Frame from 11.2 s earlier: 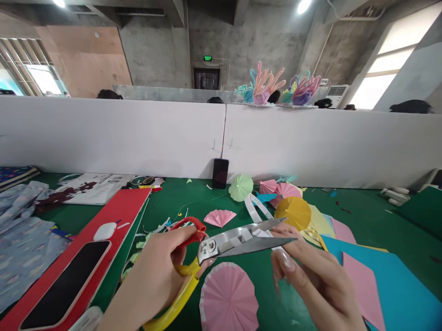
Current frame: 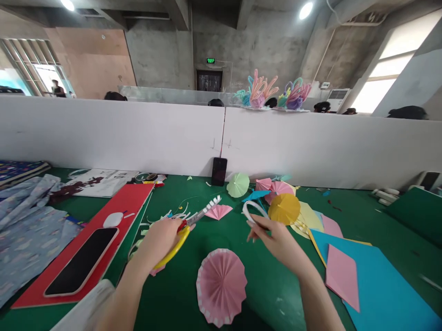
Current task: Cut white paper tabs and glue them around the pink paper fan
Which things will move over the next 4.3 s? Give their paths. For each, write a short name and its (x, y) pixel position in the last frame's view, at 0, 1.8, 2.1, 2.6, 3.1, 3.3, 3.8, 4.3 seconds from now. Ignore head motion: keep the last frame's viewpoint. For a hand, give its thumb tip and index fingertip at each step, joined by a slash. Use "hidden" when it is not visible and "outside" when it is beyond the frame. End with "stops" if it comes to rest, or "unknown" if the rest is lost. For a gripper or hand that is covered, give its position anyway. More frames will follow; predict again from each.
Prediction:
thin white tape roll: (255, 214) hidden (256, 243) stops
round pink pleated paper fan: (222, 286) (222, 286) (222, 286) (222, 286) (221, 287) (218, 282) (205, 251) (184, 316)
small white paper tabs: hidden hidden hidden hidden (247, 233) (243, 236) (207, 226) (221, 225)

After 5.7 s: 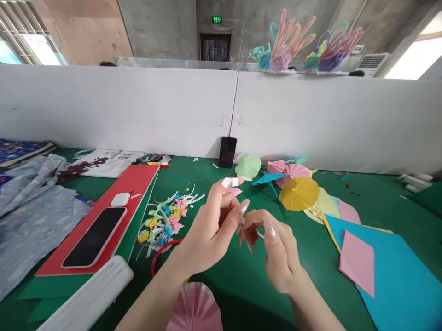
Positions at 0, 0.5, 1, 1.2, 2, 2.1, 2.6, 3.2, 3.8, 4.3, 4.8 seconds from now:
round pink pleated paper fan: (194, 315) (194, 315) (195, 325) (201, 283) (216, 259) (217, 259) (215, 265) (215, 265) (217, 259) (224, 261) (221, 263)
small white paper tabs: (233, 182) (213, 201) (191, 173) (205, 179) (239, 195) (241, 196) (241, 199) (240, 205) (244, 198) hidden hidden
left hand: (244, 205)/(246, 183) (230, 212)/(238, 218) (213, 201)/(210, 174) (217, 210)/(222, 181) (223, 215)/(241, 199) (223, 215)/(244, 202) (221, 214)/(240, 206) (216, 215)/(233, 221) (225, 212)/(246, 202) (229, 212)/(248, 194) (230, 212)/(239, 192)
right hand: (264, 224)/(243, 236) (248, 216)/(240, 226) (214, 292)/(219, 304) (223, 252)/(228, 265) (230, 224)/(217, 226) (230, 225)/(216, 227) (229, 226)/(216, 231) (229, 225)/(217, 230) (233, 221)/(219, 224) (238, 218)/(233, 231) (238, 220)/(226, 224)

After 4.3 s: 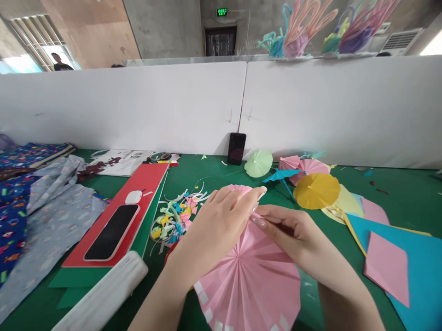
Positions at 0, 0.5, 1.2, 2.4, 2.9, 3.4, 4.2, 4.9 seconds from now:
round pink pleated paper fan: (242, 267) (238, 269) (236, 259) (240, 261) (240, 258) (245, 251) (255, 232) (251, 238)
left hand: (241, 211)/(261, 191) (243, 210)/(252, 189) (234, 210)/(250, 202) (244, 208)/(242, 224) (244, 208)/(243, 222) (245, 209)/(244, 218) (249, 203)/(248, 213) (237, 200)/(239, 218)
right hand: (252, 218)/(246, 231) (252, 220)/(239, 224) (253, 218)/(243, 204) (252, 221)/(235, 225) (249, 220)/(237, 227) (251, 217)/(236, 216) (256, 214)/(244, 209) (249, 217)/(239, 210)

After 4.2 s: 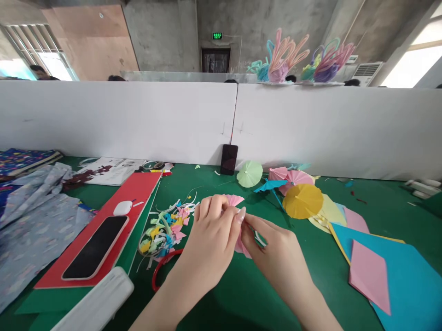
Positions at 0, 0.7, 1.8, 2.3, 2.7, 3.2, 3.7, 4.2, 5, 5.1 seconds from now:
round pink pleated paper fan: (240, 241) (239, 246) (236, 259) (238, 261) (234, 253) (237, 252) (242, 245) (241, 251) stops
small white paper tabs: hidden hidden (241, 197) (227, 215) (238, 221) (236, 219) hidden hidden hidden hidden
left hand: (238, 214)/(238, 223) (227, 211)/(229, 228) (236, 218)/(248, 196) (216, 204)/(229, 230) (234, 213)/(235, 236) (230, 213)/(237, 226) (238, 216)/(241, 230) (241, 215)/(237, 235) (243, 216)/(245, 230) (242, 216)/(244, 231)
right hand: (246, 224)/(234, 219) (239, 227)/(230, 221) (250, 225)/(247, 216) (245, 222)/(232, 224) (246, 228)/(228, 219) (259, 237)/(230, 216) (257, 232)/(233, 214) stops

